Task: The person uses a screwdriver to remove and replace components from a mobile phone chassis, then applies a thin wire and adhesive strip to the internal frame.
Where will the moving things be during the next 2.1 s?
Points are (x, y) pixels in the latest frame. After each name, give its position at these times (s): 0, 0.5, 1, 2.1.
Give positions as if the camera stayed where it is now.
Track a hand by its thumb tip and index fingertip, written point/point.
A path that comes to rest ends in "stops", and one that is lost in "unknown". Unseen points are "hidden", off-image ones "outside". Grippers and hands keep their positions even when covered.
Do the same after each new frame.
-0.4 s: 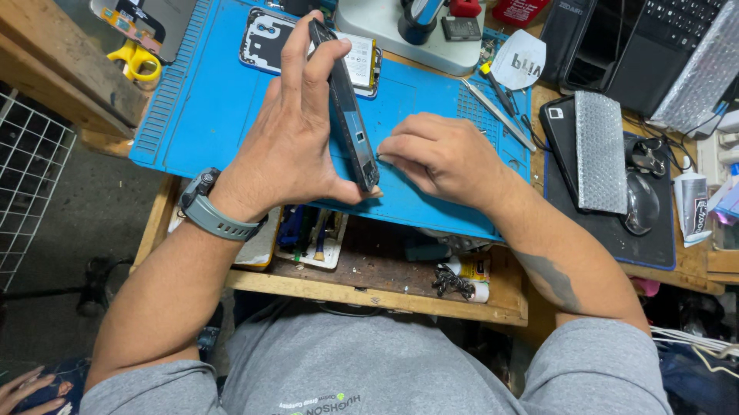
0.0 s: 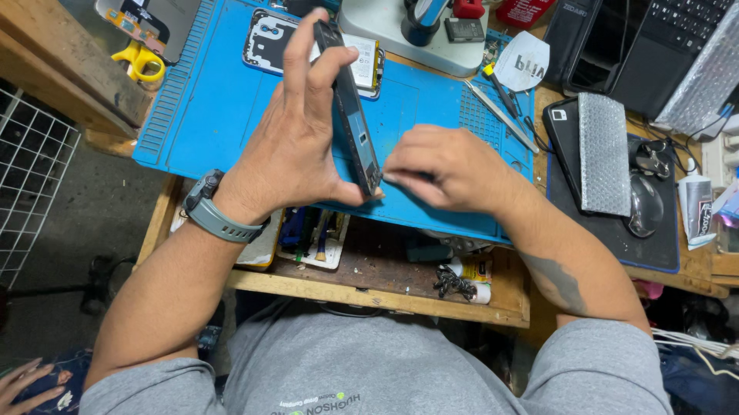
left hand: (370, 194)/(346, 49) (376, 176)/(356, 60) (375, 186)/(339, 49) (376, 178)/(338, 45)
right hand: (394, 179)/(388, 167) (393, 157)/(392, 146) (398, 145)/(396, 131) (393, 139)/(402, 133)

